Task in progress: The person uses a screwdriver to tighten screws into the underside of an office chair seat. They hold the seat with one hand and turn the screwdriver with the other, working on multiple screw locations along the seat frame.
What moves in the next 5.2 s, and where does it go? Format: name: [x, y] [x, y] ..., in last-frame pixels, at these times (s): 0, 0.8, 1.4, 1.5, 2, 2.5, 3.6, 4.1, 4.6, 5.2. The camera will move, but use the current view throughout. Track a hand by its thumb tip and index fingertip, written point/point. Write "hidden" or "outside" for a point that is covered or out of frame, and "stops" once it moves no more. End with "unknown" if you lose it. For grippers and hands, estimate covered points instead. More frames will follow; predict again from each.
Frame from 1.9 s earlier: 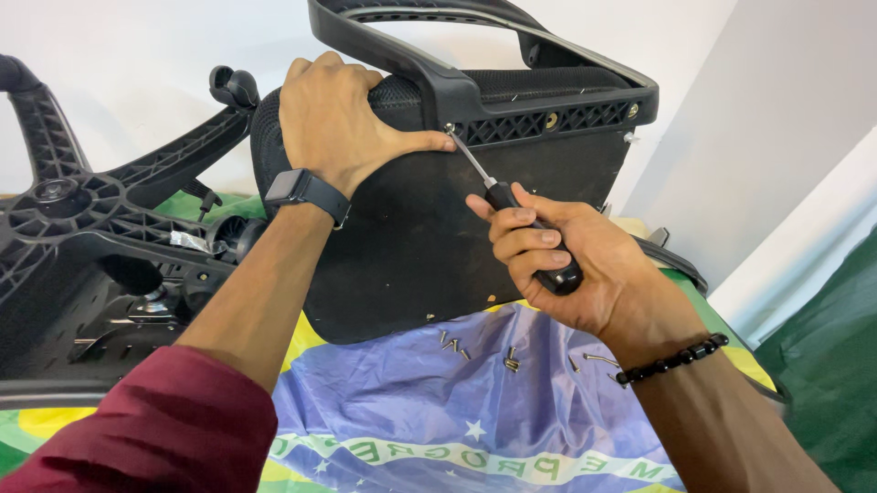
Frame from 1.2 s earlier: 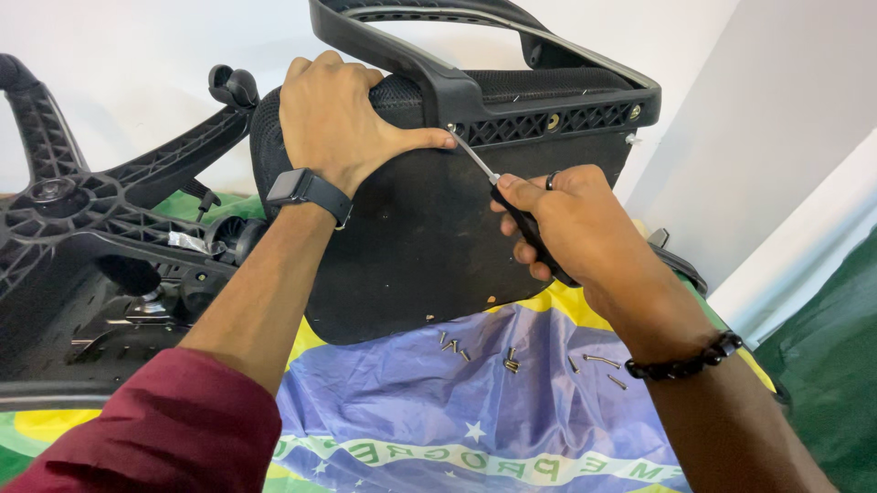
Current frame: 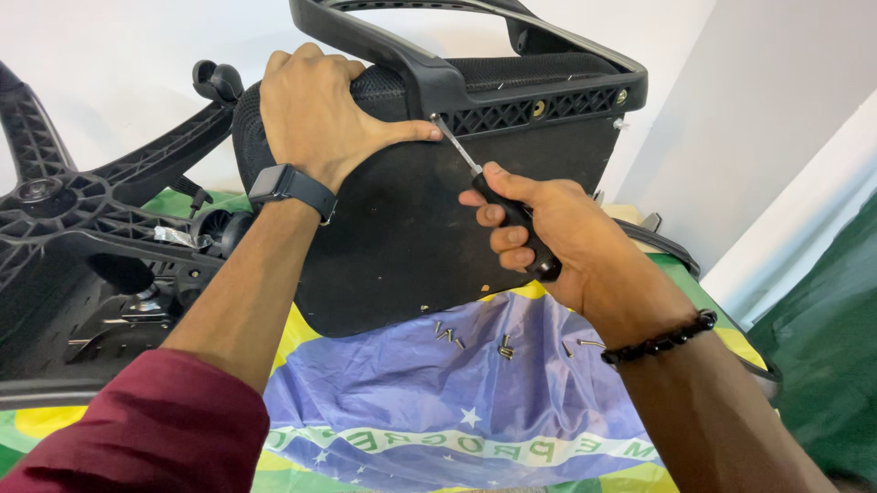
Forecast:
black-handled screwdriver: [493, 194] [511, 232] [593, 386] [604, 388] [588, 368] [581, 355] [604, 81] [588, 90] [589, 101] [582, 102]
black office chair seat with armrest: [428, 196] [428, 192] [426, 182] [434, 186] [471, 169] [465, 178] [452, 171] [443, 173] [442, 171] [437, 176]
silver screw: [566, 349] [566, 349] [566, 349] [566, 349] hidden hidden [570, 72] [553, 85] [558, 80] [553, 89]
left hand: [437, 141]/[357, 71] [437, 138]/[358, 70] [423, 123]/[377, 71] [426, 128]/[374, 79] [446, 72]/[371, 81] [478, 86]/[432, 60] [536, 138]/[470, 86] [530, 140]/[466, 89] [527, 136]/[470, 79] [521, 135]/[488, 72]
right hand: [494, 166]/[473, 203] [511, 209]/[487, 243] [569, 394]/[580, 407] [580, 404]/[592, 409] [589, 387]/[592, 371] [578, 371]/[586, 359] [549, 100]/[576, 101] [546, 107]/[544, 101] [549, 114]/[544, 111] [548, 108]/[542, 110]

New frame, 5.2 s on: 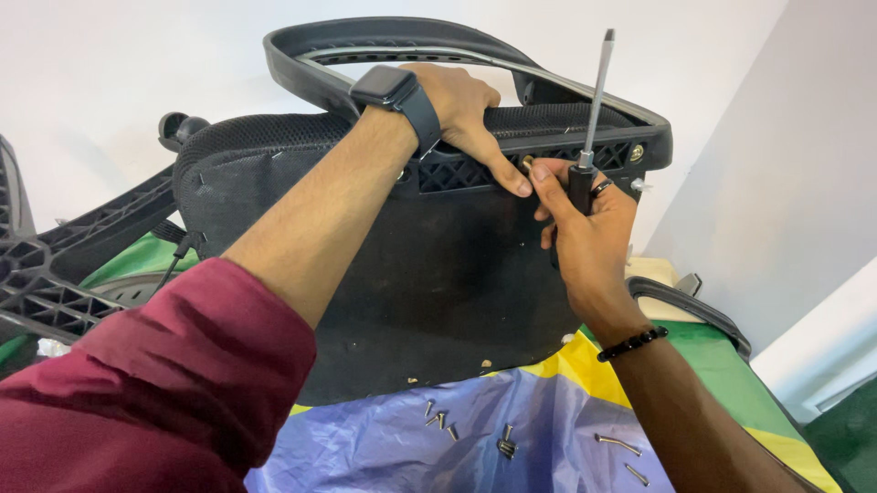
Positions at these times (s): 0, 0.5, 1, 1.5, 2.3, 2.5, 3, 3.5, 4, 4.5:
black-handled screwdriver: [584, 164] [580, 173] [592, 209] [619, 294] [638, 318] [634, 320] [627, 333] [634, 339] [628, 325] [613, 312]
black office chair seat with armrest: [415, 242] [414, 239] [408, 243] [394, 249] [400, 254] [398, 258] [397, 268] [410, 259] [404, 254] [409, 262]
silver screw: [528, 164] [531, 160] [528, 166] [531, 185] [559, 198] [542, 194] [552, 209] [570, 236] [565, 223] [557, 214]
left hand: [512, 200]/[478, 124] [514, 199]/[477, 135] [522, 188]/[530, 95] [527, 198]/[544, 168] [535, 199]/[554, 182] [525, 217]/[549, 189] [546, 222]/[559, 189] [528, 240]/[559, 121] [525, 237]/[538, 132] [491, 219]/[511, 160]
right hand: [541, 171]/[536, 172] [538, 169]/[534, 185] [542, 178]/[544, 204] [615, 298]/[598, 310] [651, 322]/[630, 323] [628, 339]/[630, 316] [639, 339]/[617, 336] [624, 353]/[641, 363] [610, 353]/[648, 347] [615, 325]/[622, 355]

